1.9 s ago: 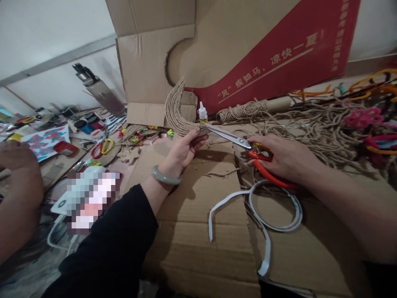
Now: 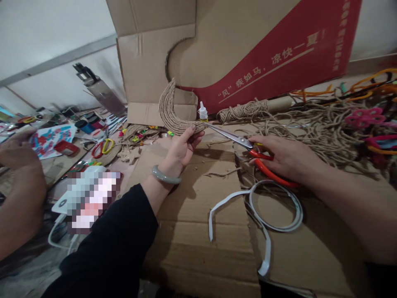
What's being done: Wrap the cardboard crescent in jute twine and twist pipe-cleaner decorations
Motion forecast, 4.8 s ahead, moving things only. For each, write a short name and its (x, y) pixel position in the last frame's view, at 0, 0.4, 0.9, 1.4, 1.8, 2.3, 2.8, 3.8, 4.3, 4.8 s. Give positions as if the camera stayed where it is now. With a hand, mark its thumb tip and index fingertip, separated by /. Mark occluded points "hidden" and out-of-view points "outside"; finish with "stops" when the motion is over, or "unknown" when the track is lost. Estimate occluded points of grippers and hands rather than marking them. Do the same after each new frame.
twine-wrapped cardboard crescent: (169, 118) (170, 118) (174, 118) (175, 117) (168, 117) (168, 117) (191, 121) (201, 125) stops
left hand: (194, 127)/(195, 127) (193, 127)/(194, 127) (198, 129)/(199, 130) (198, 129)/(199, 130) (195, 127)/(195, 127) (194, 126)/(196, 125) (216, 137)/(217, 135) (223, 144)/(223, 143) stops
right hand: (252, 157)/(247, 141) (251, 155)/(246, 140) (252, 158)/(246, 141) (254, 157)/(247, 142) (250, 157)/(248, 138) (254, 155)/(252, 141) (259, 141)/(252, 144) (260, 144)/(254, 146) (256, 147)/(250, 147) (259, 148)/(253, 147)

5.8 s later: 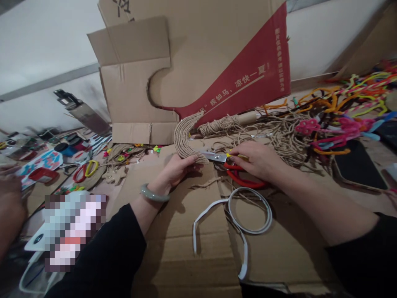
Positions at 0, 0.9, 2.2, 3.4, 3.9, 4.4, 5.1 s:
twine-wrapped cardboard crescent: (181, 141) (181, 140) (153, 162) (173, 169) (176, 149) (192, 143) (202, 156)
left hand: (199, 157)/(200, 156) (200, 159)/(201, 156) (183, 182)/(188, 182) (185, 180)/(184, 180) (186, 164)/(187, 161) (200, 147)/(197, 147) (207, 157)/(208, 156)
right hand: (233, 157)/(230, 156) (229, 161)/(225, 161) (194, 201)/(194, 195) (199, 195)/(198, 198) (194, 178)/(192, 182) (203, 162)/(205, 166) (213, 140)/(217, 152)

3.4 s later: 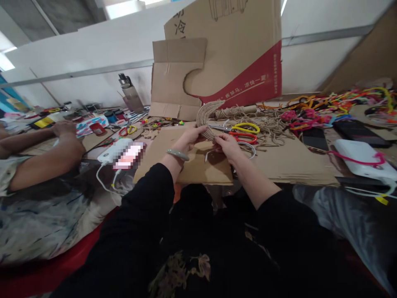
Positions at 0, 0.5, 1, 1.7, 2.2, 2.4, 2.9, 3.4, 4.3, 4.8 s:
twine-wrapped cardboard crescent: (202, 118) (207, 106) (213, 111) (217, 122) (216, 122) (216, 122) (219, 119) (225, 110) (224, 113) (223, 113)
left hand: (208, 127)/(207, 127) (212, 114)/(211, 115) (218, 113)/(216, 114) (222, 119)/(222, 122) (221, 119)/(221, 122) (221, 119)/(221, 122) (216, 117)/(214, 119) (213, 114)/(211, 118) (211, 114)/(213, 118) (210, 114)/(212, 117)
right hand: (214, 137)/(214, 139) (214, 125)/(212, 127) (218, 123)/(219, 126) (227, 109)/(228, 120) (234, 105)/(234, 116) (233, 106)/(235, 116) (229, 117)/(229, 120) (235, 110)/(236, 113) (234, 113)/(235, 115) (233, 113)/(234, 116)

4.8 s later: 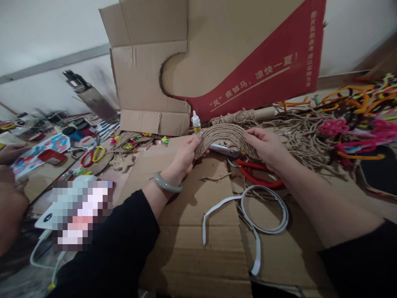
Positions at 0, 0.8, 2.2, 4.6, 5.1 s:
twine-wrapped cardboard crescent: (223, 132) (200, 163) stops
large red-and-yellow-handled scissors: (237, 154) (237, 154) (245, 156) (244, 153) (244, 153)
left hand: (202, 135)/(207, 140) (201, 137)/(199, 137) (202, 162)/(205, 156) (204, 149)/(204, 150) (204, 149)/(204, 150)
right hand: (240, 136)/(241, 138) (238, 144)/(230, 139) (257, 164)/(248, 155) unknown

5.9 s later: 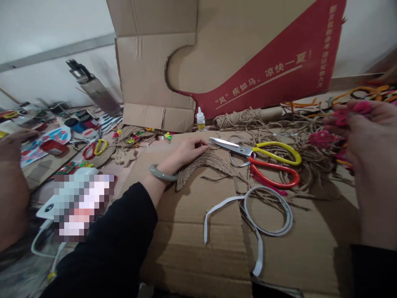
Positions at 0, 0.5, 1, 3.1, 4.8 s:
bunch of colorful pipe-cleaner flowers: (347, 128) (352, 87) (267, 123) (333, 105) (317, 121)
right hand: (337, 115)/(338, 102) (273, 143)/(261, 142) (258, 153)/(249, 141) (308, 132)/(304, 128) unknown

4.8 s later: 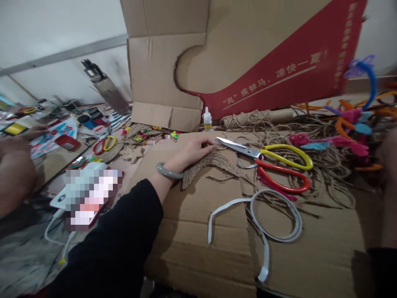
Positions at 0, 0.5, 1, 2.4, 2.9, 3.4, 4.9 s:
orange pipe cleaner: hidden hidden hidden hidden hidden (321, 26) (218, 138)
left hand: (214, 146)/(214, 148) (214, 147)/(215, 149) (214, 147)/(215, 149) (214, 149)/(214, 151) (214, 149)/(214, 150) (215, 146)/(215, 147) (210, 133)/(211, 136)

